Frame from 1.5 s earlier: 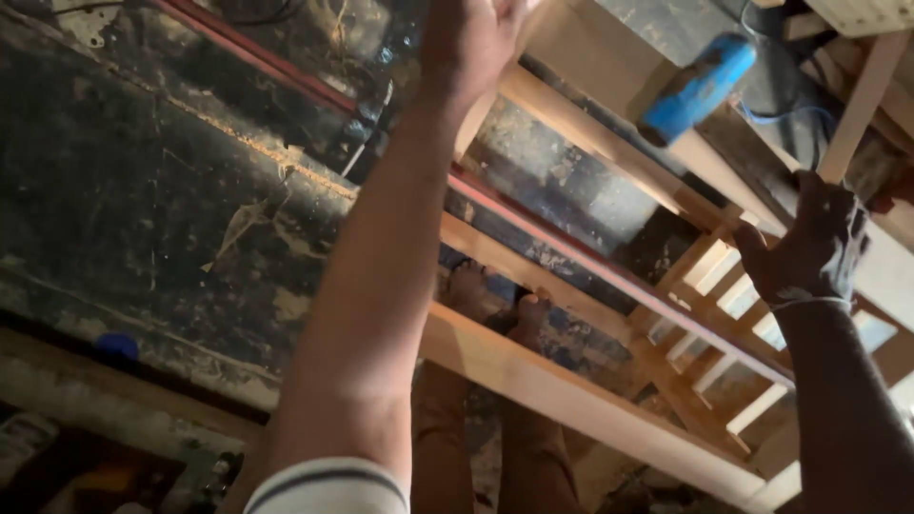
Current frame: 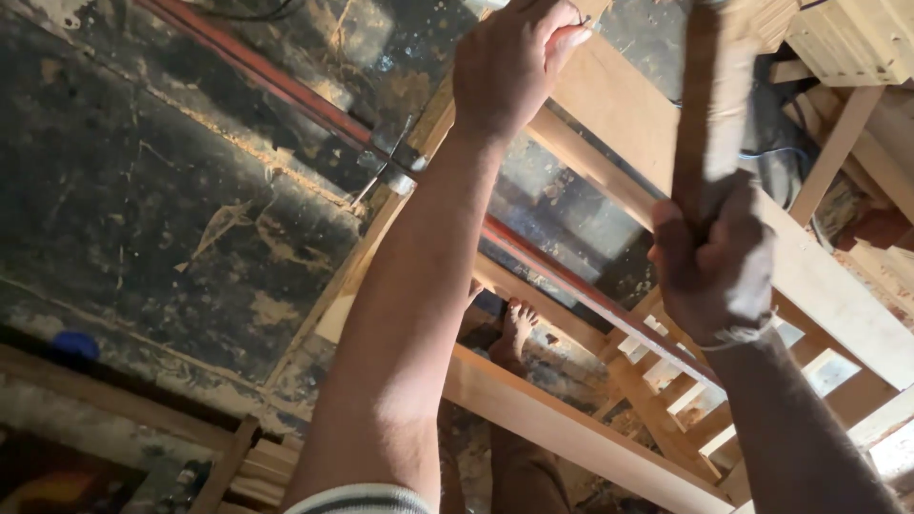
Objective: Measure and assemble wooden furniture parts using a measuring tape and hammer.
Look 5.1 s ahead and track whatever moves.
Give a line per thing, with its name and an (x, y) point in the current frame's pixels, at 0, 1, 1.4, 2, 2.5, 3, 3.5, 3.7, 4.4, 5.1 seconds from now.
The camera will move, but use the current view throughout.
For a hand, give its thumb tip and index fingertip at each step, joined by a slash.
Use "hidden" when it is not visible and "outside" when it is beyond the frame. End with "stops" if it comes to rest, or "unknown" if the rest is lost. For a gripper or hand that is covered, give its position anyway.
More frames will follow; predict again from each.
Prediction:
blue-headed hammer with wooden handle: (714, 86) outside outside outside outside outside outside (677, 109) outside (647, 88)
steel nail: (587, 20) (546, 21) (546, 21) (546, 21) (546, 21) hidden hidden hidden hidden hidden
left hand: (584, 33)/(567, 26) (472, 97)/(444, 103) (461, 95)/(442, 96) (464, 96)/(442, 98) (461, 93)/(443, 91) (467, 98)/(444, 96) (473, 102)/(449, 92) (471, 102)/(443, 90) (471, 104)/(442, 102) (470, 97)/(444, 93)
right hand: (653, 203)/(677, 200) outside (811, 162)/(799, 161) (905, 147)/(856, 175) (838, 190)/(849, 178) (884, 200)/outside (705, 220)/(839, 165) (658, 212)/(697, 154) (880, 235)/outside (684, 192)/(704, 148)

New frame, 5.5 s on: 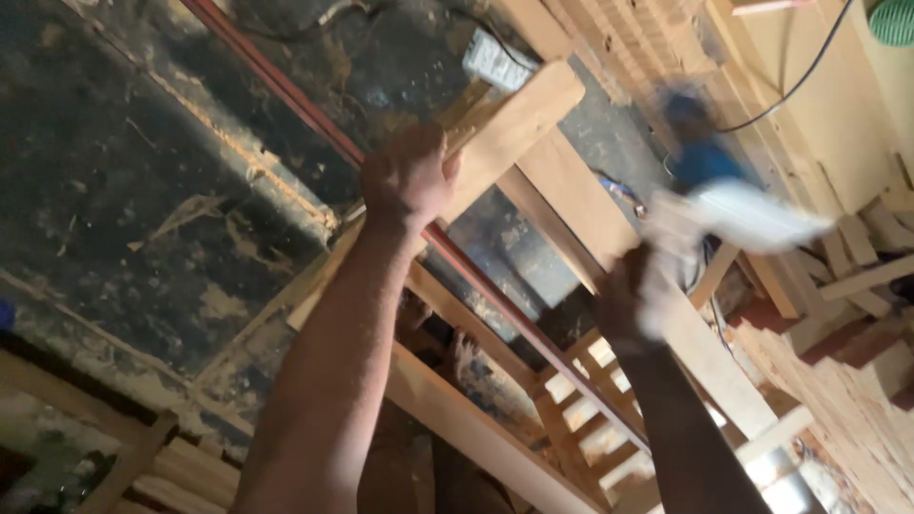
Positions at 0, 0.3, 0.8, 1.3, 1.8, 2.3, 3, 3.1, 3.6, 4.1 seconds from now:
blue-headed hammer with wooden handle: (693, 207) (637, 208) (618, 259) (623, 259) (623, 259) (623, 259) (616, 249) (627, 245) (572, 180) (585, 172)
handful of nails: hidden hidden hidden (492, 298) (503, 314) hidden hidden hidden hidden hidden
steel nail: hidden hidden hidden hidden (522, 335) (529, 320) (535, 128) (538, 129) (529, 132) (519, 135)
left hand: (458, 159)/(434, 148) (457, 160)/(431, 151) (463, 160)/(436, 157) (456, 230)/(508, 266) (470, 263)/(531, 280) (509, 247)/(508, 259) (533, 131)/(531, 124) (530, 133)/(529, 124) (528, 140)/(527, 131) (518, 129)/(513, 127)
right hand: (635, 274)/(697, 245) (628, 280)/(673, 239) (632, 308)/(659, 283) (533, 337)/(537, 325) (529, 343)/(534, 340) (547, 316)/(557, 300) (617, 293)/(638, 293) (619, 290)/(623, 298) (566, 228)/(594, 186) (579, 230)/(606, 186)

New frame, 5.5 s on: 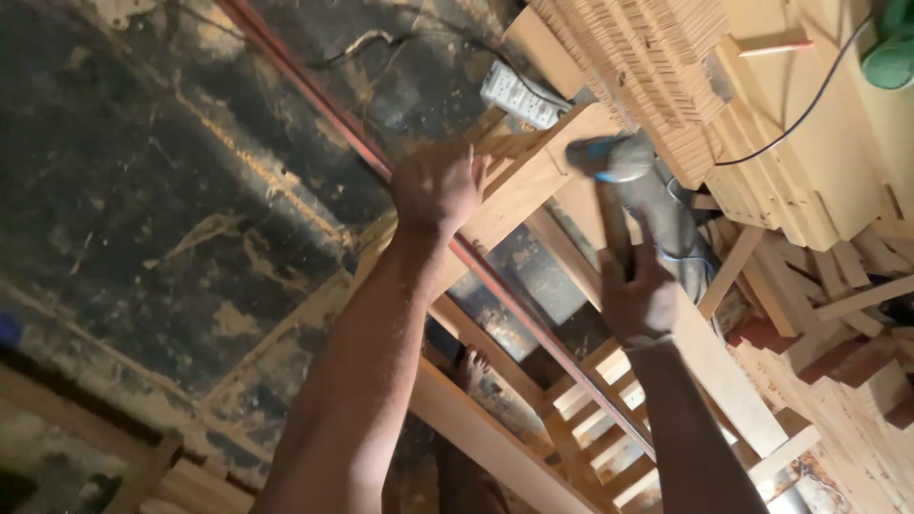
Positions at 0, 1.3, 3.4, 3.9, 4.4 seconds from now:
blue-headed hammer with wooden handle: (611, 197) (610, 199) hidden outside outside

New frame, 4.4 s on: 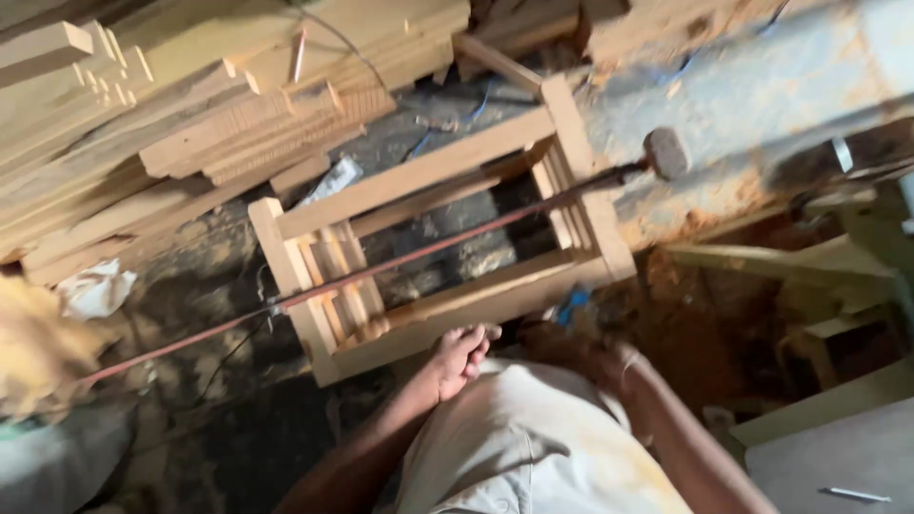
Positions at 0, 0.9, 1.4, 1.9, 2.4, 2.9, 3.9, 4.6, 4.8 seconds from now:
blue-headed hammer with wooden handle: (583, 320) (627, 261) (621, 208) (621, 208) (621, 208) (621, 208) (658, 174) (607, 99) (590, 99)
handful of nails: (516, 311) (567, 227) (571, 213) (568, 213) (554, 215) hidden hidden hidden hidden
steel nail: hidden hidden hidden hidden (589, 235) hidden hidden (561, 102) (561, 104)
left hand: (482, 328)/(492, 335) (536, 200)/(584, 212) (542, 191)/(588, 207) (546, 185)/(589, 206) (576, 213)/(574, 216) (565, 142)/(565, 148) (559, 99)/(558, 90) (560, 104)/(543, 68) (561, 104)/(546, 67)
right hand: (579, 346)/(583, 346) (621, 289)/(634, 295) (589, 217)/(590, 208) (581, 217)/(576, 200) (595, 223)/(593, 221) (619, 216)/(623, 208) (625, 228)/(633, 212) (602, 148)/(621, 124) (599, 155)/(609, 132)

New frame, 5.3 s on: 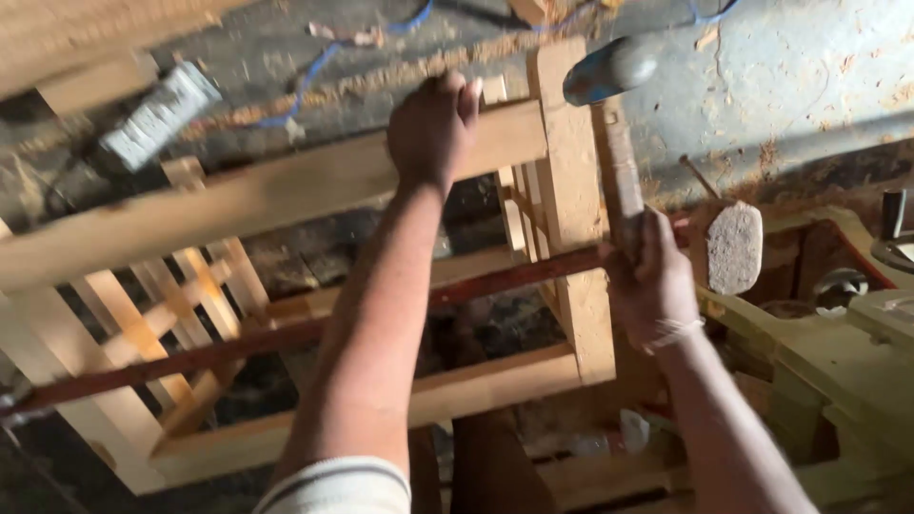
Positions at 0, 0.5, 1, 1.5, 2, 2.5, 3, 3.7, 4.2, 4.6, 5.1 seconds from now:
blue-headed hammer with wooden handle: (611, 136) (609, 142) (597, 142) (610, 151) (625, 152) (623, 138) (669, 154) (593, 164) (619, 145) (615, 154) (620, 330)
left hand: (477, 91)/(457, 99) (483, 81)/(461, 97) (530, 61)/(487, 112) (566, 41)/(545, 61) (563, 44)/(550, 49) (572, 36)/(557, 42) (568, 35)/(543, 67) (568, 36)/(529, 104) (571, 35)/(525, 98) (563, 38)/(519, 85) (474, 13)/(481, 57)
right hand: (613, 252)/(629, 229) (657, 229)/(620, 231) (583, 245)/(607, 220) (579, 259)/(608, 246) (594, 256)/(615, 239) (600, 250)/(636, 221) (636, 268)/(665, 240) (620, 257)/(629, 235) (611, 250)/(640, 228) (618, 251)/(643, 232) (569, 402)/(579, 376)

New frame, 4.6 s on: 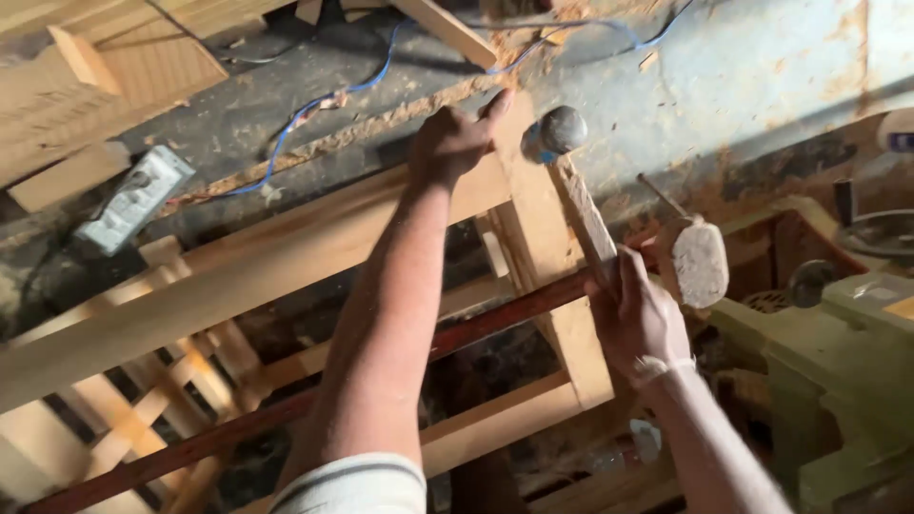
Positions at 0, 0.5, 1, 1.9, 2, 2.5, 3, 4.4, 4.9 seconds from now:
blue-headed hammer with wooden handle: (574, 188) (608, 351) (584, 370) (590, 376) (588, 375) (611, 283) (597, 223) (799, 332) (759, 301)
left hand: (509, 89)/(477, 133) (422, 80)/(436, 115) (466, 229)/(482, 220) (532, 162)/(506, 160) (530, 160)/(503, 151) (541, 176)/(515, 171) (547, 178)/(519, 170) (453, 152)/(437, 152) (448, 156)/(434, 156)
right hand: (592, 279)/(613, 258) (570, 432)/(576, 403) (554, 445)/(554, 423) (557, 448)/(556, 430) (557, 448)/(557, 435) (593, 368)/(625, 337) (588, 309)/(620, 278) (656, 353)/(725, 322) (597, 306)/(616, 282)

